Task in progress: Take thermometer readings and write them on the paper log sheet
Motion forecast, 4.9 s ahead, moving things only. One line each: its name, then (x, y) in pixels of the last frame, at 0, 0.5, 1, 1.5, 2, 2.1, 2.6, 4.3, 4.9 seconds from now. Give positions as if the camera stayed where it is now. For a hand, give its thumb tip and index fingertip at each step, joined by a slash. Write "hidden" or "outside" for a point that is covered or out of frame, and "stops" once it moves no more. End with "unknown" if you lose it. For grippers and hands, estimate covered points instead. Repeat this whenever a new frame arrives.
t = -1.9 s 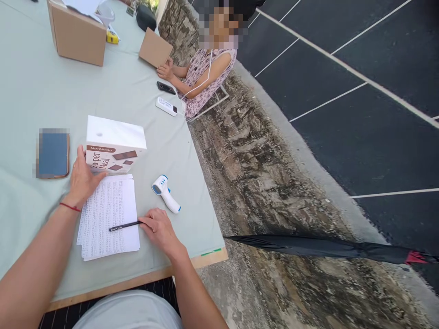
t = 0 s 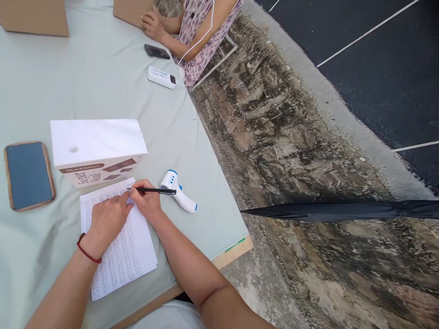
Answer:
white and blue infrared thermometer: (176, 190) (176, 190) (176, 190) (176, 190) (176, 190) (176, 190) (176, 190) (171, 185) (131, 193)
black pen: (153, 190) (152, 190) (155, 190) (153, 191) (154, 191) (156, 190) (155, 191) (123, 241) (123, 241)
left hand: (126, 205)/(127, 194) (126, 205)/(127, 196) (126, 205)/(126, 198) (126, 205)/(127, 198) (126, 205)/(127, 197) (126, 205)/(126, 198) (126, 205)/(127, 196) (96, 176)/(63, 154) (91, 172)/(74, 158)
right hand: (132, 190)/(132, 191) (132, 190)/(132, 191) (134, 190)/(134, 191) (133, 190)/(134, 191) (134, 190)/(135, 191) (135, 190)/(135, 190) (135, 190)/(136, 191) (169, 194)/(176, 182) (124, 203)/(127, 205)

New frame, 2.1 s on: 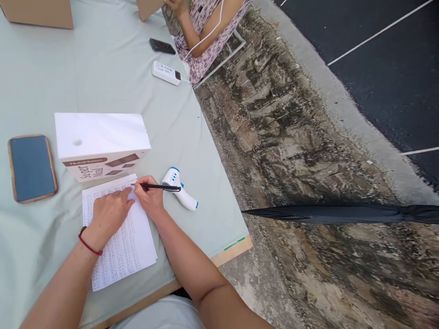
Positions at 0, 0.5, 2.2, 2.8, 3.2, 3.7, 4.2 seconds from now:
white and blue infrared thermometer: (179, 188) (179, 188) (172, 183) (133, 189) (130, 191) (128, 193) (135, 204)
black pen: (157, 186) (156, 187) (124, 235) stops
left hand: (127, 200)/(128, 194) (128, 200)/(128, 192) (98, 170)/(65, 148) (93, 166)/(77, 152) stops
right hand: (137, 185)/(137, 186) (137, 186)/(137, 187) (170, 191)/(177, 179) (125, 198)/(128, 200) (120, 196)/(121, 198) (117, 196)/(118, 195) (116, 217)/(129, 207)

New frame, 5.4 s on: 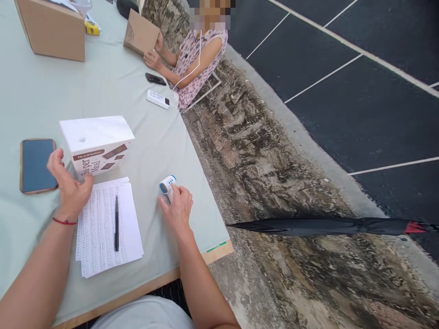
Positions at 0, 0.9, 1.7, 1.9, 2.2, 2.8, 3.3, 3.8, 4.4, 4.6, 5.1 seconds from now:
black pen: (117, 223) (165, 185) (151, 187) (150, 188) (150, 188) (151, 189) (151, 190) (151, 190) stops
right hand: (159, 197)/(164, 187) (146, 181)/(147, 182) (133, 187)/(135, 190) stops

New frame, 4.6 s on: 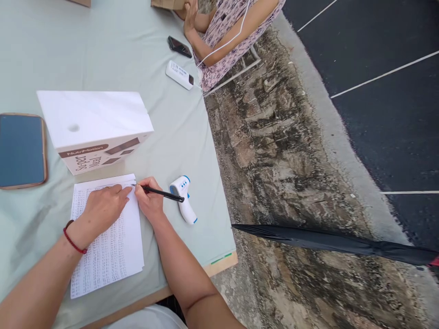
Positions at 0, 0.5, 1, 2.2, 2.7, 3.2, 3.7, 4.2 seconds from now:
white Super Meal box: (95, 130) (95, 130) (95, 130) (95, 130) (95, 130) (101, 128) (110, 141) (109, 139)
white and blue infrared thermometer: (183, 199) (183, 199) (183, 199) (183, 199) (183, 199) (177, 190) (120, 202) (117, 200)
black pen: (159, 192) (161, 192) (159, 193) (165, 194) (144, 197) stops
left hand: (122, 196)/(126, 194) (121, 196)/(125, 195) (122, 196)/(125, 195) (122, 196)/(125, 197) (81, 169)/(46, 150) (94, 163)/(58, 132) (87, 159)/(83, 146) (90, 159)/(81, 144)
right hand: (137, 187)/(139, 190) (138, 186)/(140, 189) (138, 186)/(140, 189) (143, 184)/(144, 188) (152, 187)/(137, 176) (170, 197)/(177, 191) (120, 199)/(115, 200) (113, 196)/(112, 195)

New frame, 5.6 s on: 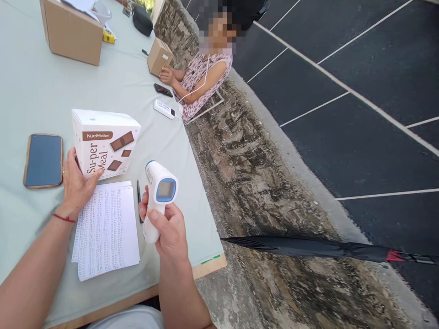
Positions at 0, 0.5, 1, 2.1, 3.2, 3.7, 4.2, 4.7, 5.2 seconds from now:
white and blue infrared thermometer: (158, 196) (166, 191) (168, 197) stops
black pen: (139, 197) (139, 197) (139, 197) (151, 196) (146, 198) stops
left hand: (101, 170)/(79, 146) (99, 172)/(75, 146) (114, 183)/(115, 185) (119, 196)/(119, 190) (120, 195)/(119, 193) stops
right hand: (146, 209)/(144, 207) (159, 197)/(166, 190) (143, 195)/(146, 194) (132, 191)/(132, 191) (129, 193)/(128, 196) stops

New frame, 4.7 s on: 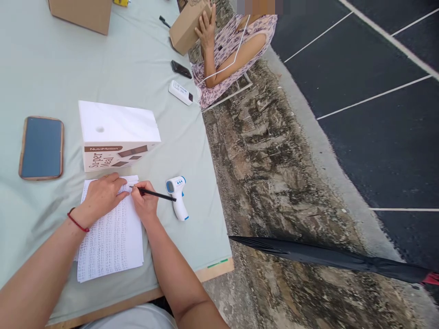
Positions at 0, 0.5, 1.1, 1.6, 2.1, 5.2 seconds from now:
white and blue infrared thermometer: (178, 196) (178, 196) (178, 196) (178, 196) (178, 196) (134, 180)
black pen: (154, 193) (154, 193) (153, 192) (155, 193) (155, 192) (125, 228)
left hand: (123, 190)/(124, 186) (123, 190)/(123, 188) (124, 189)/(123, 190) (123, 190)/(122, 190) (123, 189)/(122, 190) (111, 163)/(95, 144)
right hand: (135, 188)/(135, 190) (136, 187)/(136, 190) (135, 188)/(135, 190) (137, 187)/(137, 189) (138, 187)/(137, 190) (127, 185)/(121, 183)

